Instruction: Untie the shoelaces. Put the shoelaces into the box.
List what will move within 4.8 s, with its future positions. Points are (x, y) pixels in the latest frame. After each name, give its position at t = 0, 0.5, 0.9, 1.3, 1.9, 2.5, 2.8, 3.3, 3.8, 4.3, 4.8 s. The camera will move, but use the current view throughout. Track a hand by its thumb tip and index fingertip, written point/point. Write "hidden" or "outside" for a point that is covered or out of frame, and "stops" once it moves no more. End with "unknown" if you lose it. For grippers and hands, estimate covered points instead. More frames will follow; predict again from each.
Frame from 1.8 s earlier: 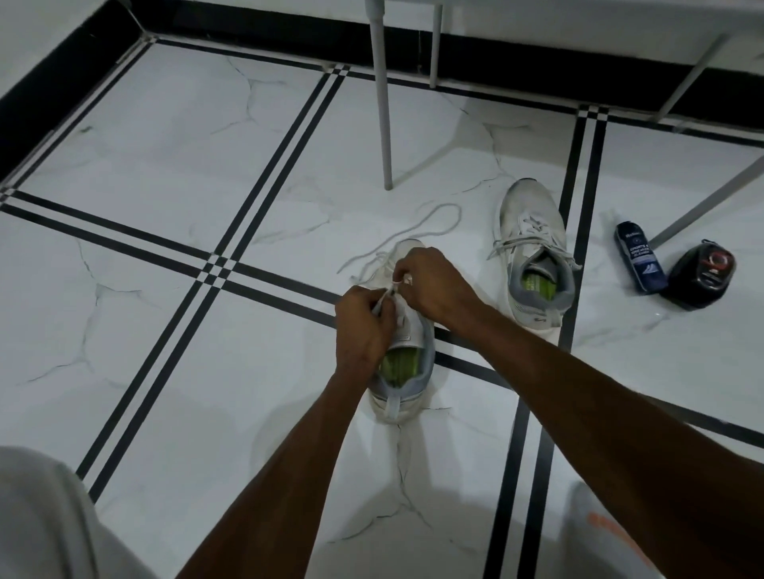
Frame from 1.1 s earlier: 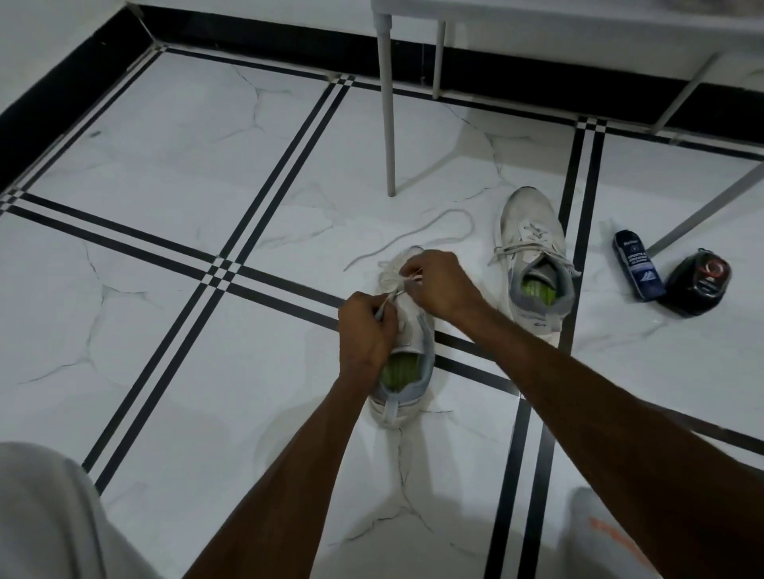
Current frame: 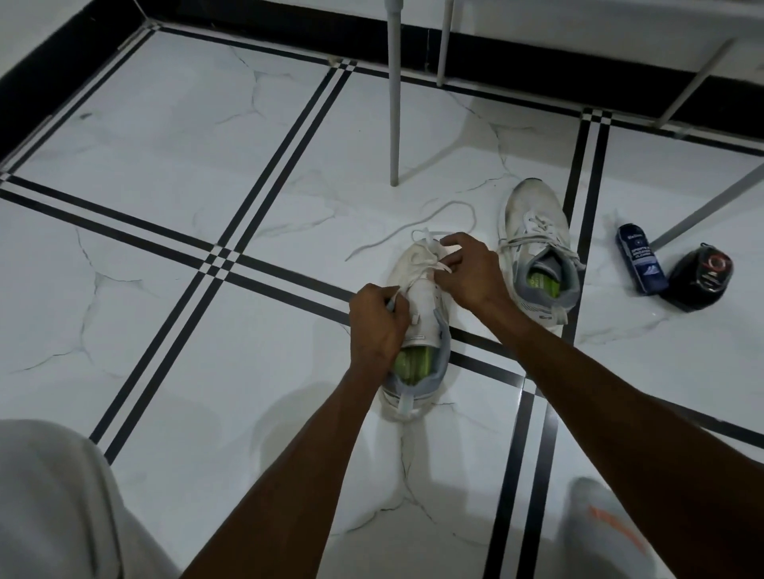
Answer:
white sneaker with green insole: (419, 331) (420, 332) (418, 331) (423, 331) (423, 331) (426, 330) (436, 323) stops
white shoelace: (425, 239) (422, 236) (413, 233) (436, 238) (424, 234) (442, 221) (454, 210) (475, 214) (535, 180) (645, 218) (655, 365)
left hand: (400, 294)/(401, 307) (402, 291)/(407, 301) (403, 290)/(405, 296) (400, 296)/(398, 320) (399, 296)/(404, 287) (417, 274)/(409, 287) (421, 234)/(393, 212) (411, 237)/(407, 244) (508, 193)/(505, 189) (627, 245)/(592, 198) (633, 348)/(628, 340)
right hand: (433, 272)/(438, 251) (424, 287)/(421, 267) (419, 277)/(413, 274) (505, 216)/(502, 215) (419, 284)/(418, 271) (461, 216)/(464, 226) (462, 222)/(462, 229) (485, 231)/(485, 235) (529, 169)/(510, 171) (628, 224)/(612, 218) (636, 341)/(626, 334)

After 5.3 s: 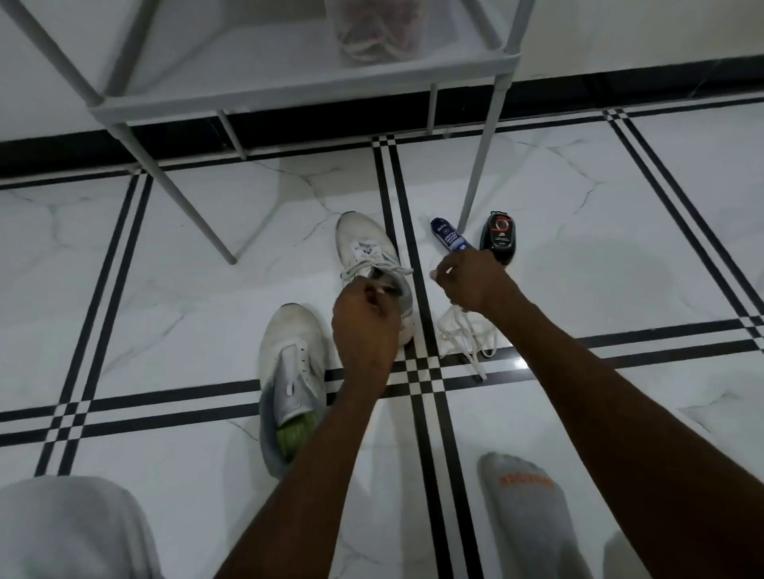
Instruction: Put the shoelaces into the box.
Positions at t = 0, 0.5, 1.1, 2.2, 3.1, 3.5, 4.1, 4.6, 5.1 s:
white sneaker with green insole: (291, 384) (258, 380) (194, 384) stops
white sneaker with green insole: (375, 272) (354, 294) (336, 327) (336, 327) (336, 327) (336, 327) (336, 327) (335, 332) (338, 337)
white shoelace: (374, 264) (374, 264) (339, 309) (336, 312) (334, 305) (330, 308) (326, 308) (328, 307) (342, 313)
left hand: (376, 292)/(379, 289) (288, 349)/(269, 310) (324, 311)/(329, 305) (322, 314)/(321, 312) (314, 319)/(318, 331) (310, 326)/(316, 331) (174, 295)/(208, 299) (321, 326)/(310, 305) (343, 321)/(340, 311)
right hand: (433, 271)/(445, 274) (370, 311)/(374, 280) (364, 324)/(367, 318) (355, 327)/(359, 317) (360, 317)/(374, 326) (363, 319)/(359, 321) (413, 229)/(405, 248) (345, 320)/(351, 292) (359, 316)/(359, 320)

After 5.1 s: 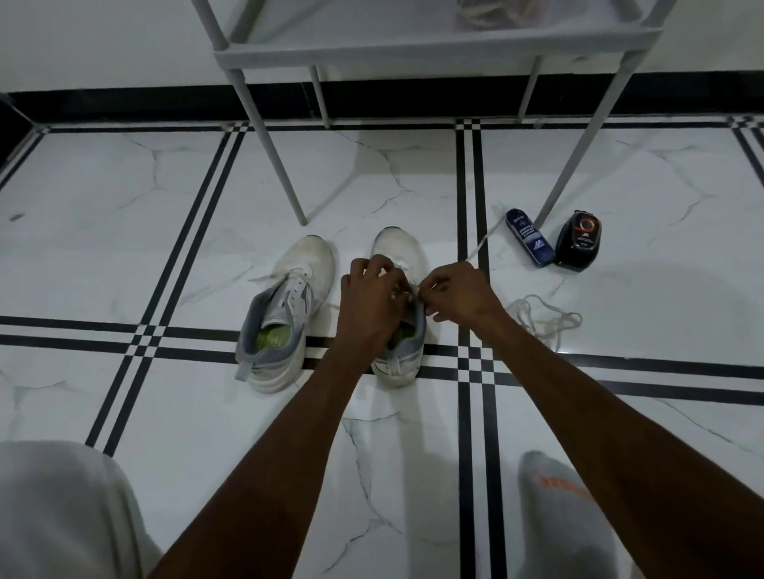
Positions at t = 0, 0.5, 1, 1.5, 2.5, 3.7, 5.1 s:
white shoelace: (409, 284) (412, 275) (391, 283) (395, 284) (396, 280) (383, 281) (419, 273)
left hand: (405, 294)/(403, 284) (406, 293)/(407, 297) (337, 262)/(318, 244) (340, 261)/(297, 243) (387, 295)/(385, 293) (375, 306)/(379, 299) (369, 302)/(368, 298)
right hand: (422, 292)/(422, 295) (427, 291)/(430, 296) (428, 288)/(435, 292) (424, 289)/(436, 291) (402, 289)/(403, 286) (388, 290)/(389, 297) (458, 249)/(485, 250)

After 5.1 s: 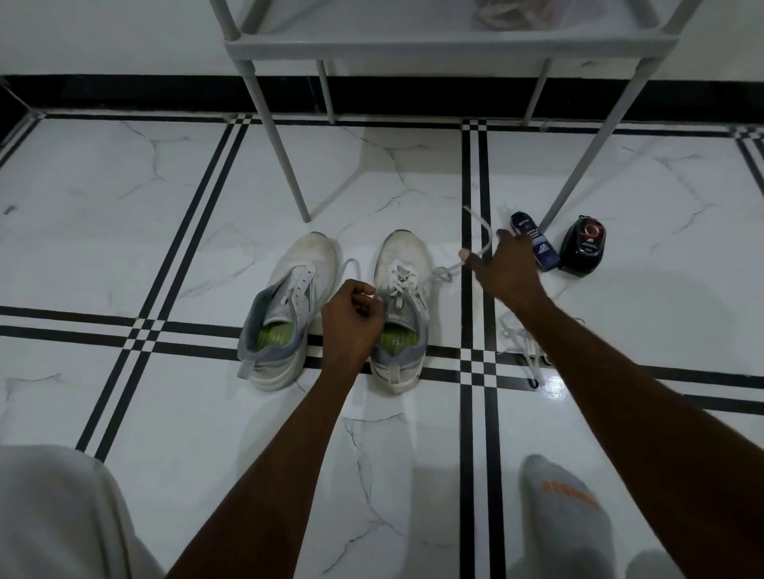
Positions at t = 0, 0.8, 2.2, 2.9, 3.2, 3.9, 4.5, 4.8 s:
white shoelace: (424, 273) (411, 281) (417, 279) (411, 278) (400, 282) (389, 285) (404, 281) (412, 284)
left hand: (374, 301)/(373, 298) (395, 303)/(397, 278) (412, 284)/(412, 283) (397, 288)/(391, 289) (389, 289)/(389, 291) (387, 295)/(387, 299) (385, 296)/(385, 302) (379, 299)/(377, 299)
right hand: (465, 250)/(491, 252) (425, 297)/(429, 303) (428, 287)/(433, 297) (434, 294)/(438, 299) (415, 294)/(404, 282) (408, 299)/(410, 294) (432, 276)/(434, 269) (440, 258)/(468, 247)

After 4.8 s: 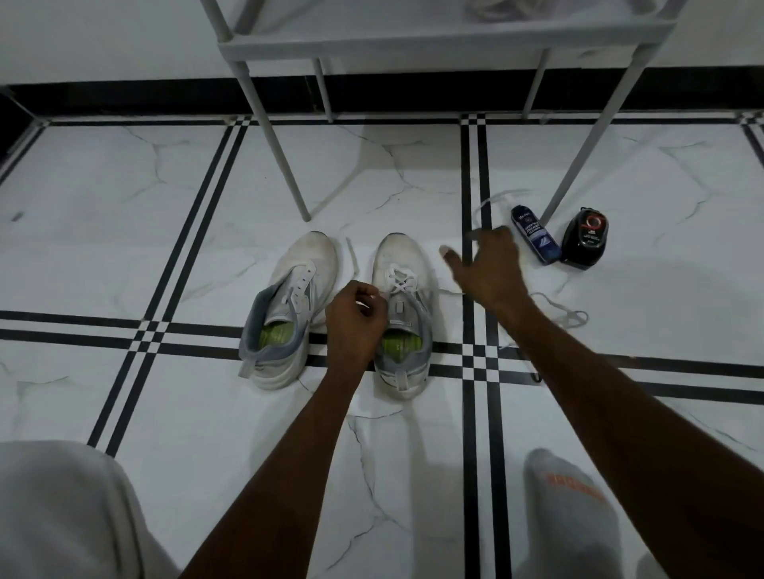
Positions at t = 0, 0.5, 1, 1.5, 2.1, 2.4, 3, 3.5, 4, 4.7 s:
white shoelace: (412, 281) (401, 282) (405, 277) (402, 279) (391, 277) (408, 284) (406, 279) (409, 280) (405, 280) (413, 289)
left hand: (378, 296)/(376, 296) (368, 297)/(370, 285) (358, 268)/(355, 270) (357, 260)/(354, 255) (316, 251)/(313, 248) (406, 292)/(405, 286) (383, 295)/(386, 291) (387, 296)/(384, 293) (382, 301)/(380, 298) (377, 304)/(375, 301)
right hand: (438, 254)/(467, 243) (431, 299)/(433, 301) (437, 293)/(436, 304) (431, 290)/(434, 303) (426, 291)/(433, 303) (419, 292)/(428, 304) (435, 293)/(445, 290) (477, 258)/(470, 252) (439, 259)/(442, 261) (488, 244)/(485, 251)

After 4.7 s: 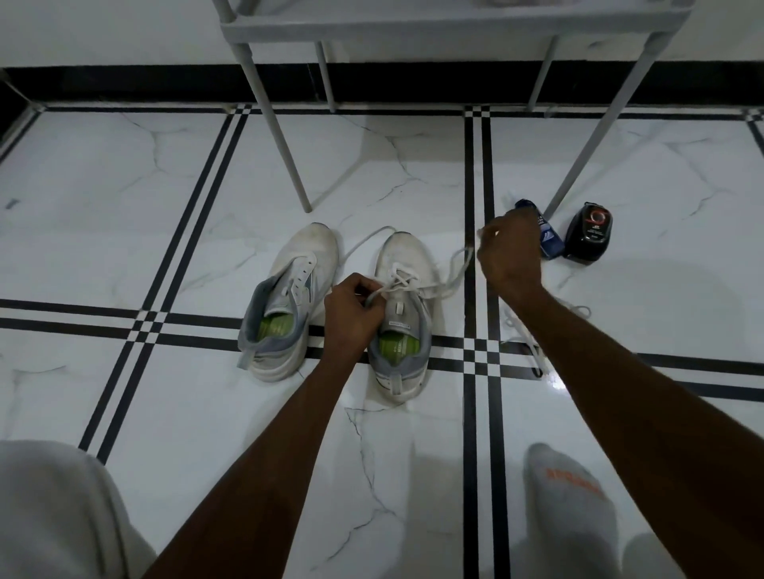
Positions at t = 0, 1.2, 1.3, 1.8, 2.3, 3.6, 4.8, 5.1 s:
white shoelace: (415, 281) (406, 276) (411, 279) (400, 277) (387, 277) (384, 273) (375, 280) (409, 272)
left hand: (379, 295)/(377, 292) (369, 289)/(376, 275) (391, 296)/(403, 272) (359, 263)/(353, 256) (317, 246)/(315, 254) (388, 286)/(386, 289) (386, 288)/(385, 294) (374, 290)/(372, 294)
right hand: (493, 236)/(489, 243) (440, 295)/(439, 298) (429, 294)/(432, 298) (432, 292)/(439, 302) (435, 292)/(445, 306) (415, 290)/(403, 283) (401, 288)/(403, 289) (481, 227)/(494, 220)

